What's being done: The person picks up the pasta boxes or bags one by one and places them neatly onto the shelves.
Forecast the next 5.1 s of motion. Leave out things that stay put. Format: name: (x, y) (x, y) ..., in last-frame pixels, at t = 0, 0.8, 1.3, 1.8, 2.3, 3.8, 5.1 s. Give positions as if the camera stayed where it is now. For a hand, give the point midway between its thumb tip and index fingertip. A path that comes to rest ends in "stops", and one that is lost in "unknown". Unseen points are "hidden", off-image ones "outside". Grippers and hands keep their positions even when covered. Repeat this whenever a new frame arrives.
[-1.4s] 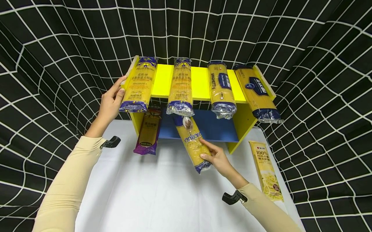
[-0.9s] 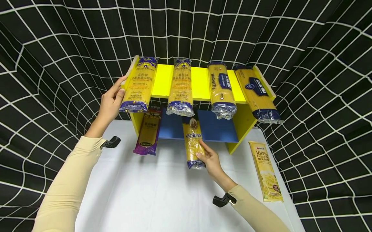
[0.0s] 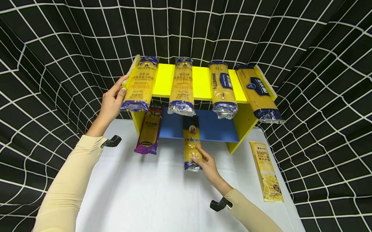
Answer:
Ankara spaghetti bag with blue ends: (192, 142) (192, 140) (192, 137) (192, 138) (192, 137) (192, 131) (192, 131)
right hand: (198, 152) (197, 153) (198, 150) (202, 148) (196, 158) (193, 152) (275, 173)

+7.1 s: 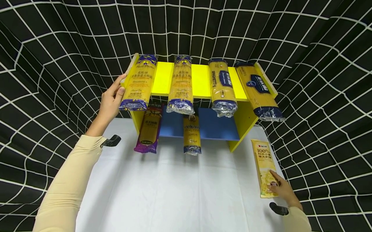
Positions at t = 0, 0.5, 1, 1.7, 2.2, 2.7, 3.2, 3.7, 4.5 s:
pale yellow 100% durum pasta bag: (265, 168) (264, 167) (270, 160) (293, 122) (304, 100) (289, 92) (250, 115) (238, 138) (224, 145)
right hand: (274, 178) (271, 176) (278, 170) (301, 142) (312, 128) (302, 127) (279, 141) (271, 153) (251, 156)

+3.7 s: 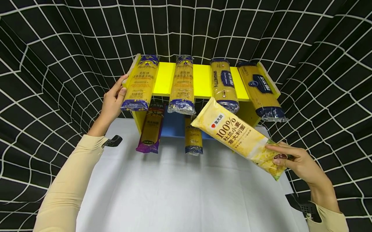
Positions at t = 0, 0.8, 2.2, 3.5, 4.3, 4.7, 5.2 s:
pale yellow 100% durum pasta bag: (239, 138) (226, 146) (234, 141) (231, 137) stops
right hand: (274, 154) (253, 156) (244, 156) (242, 150) (238, 162) (229, 173) (229, 166)

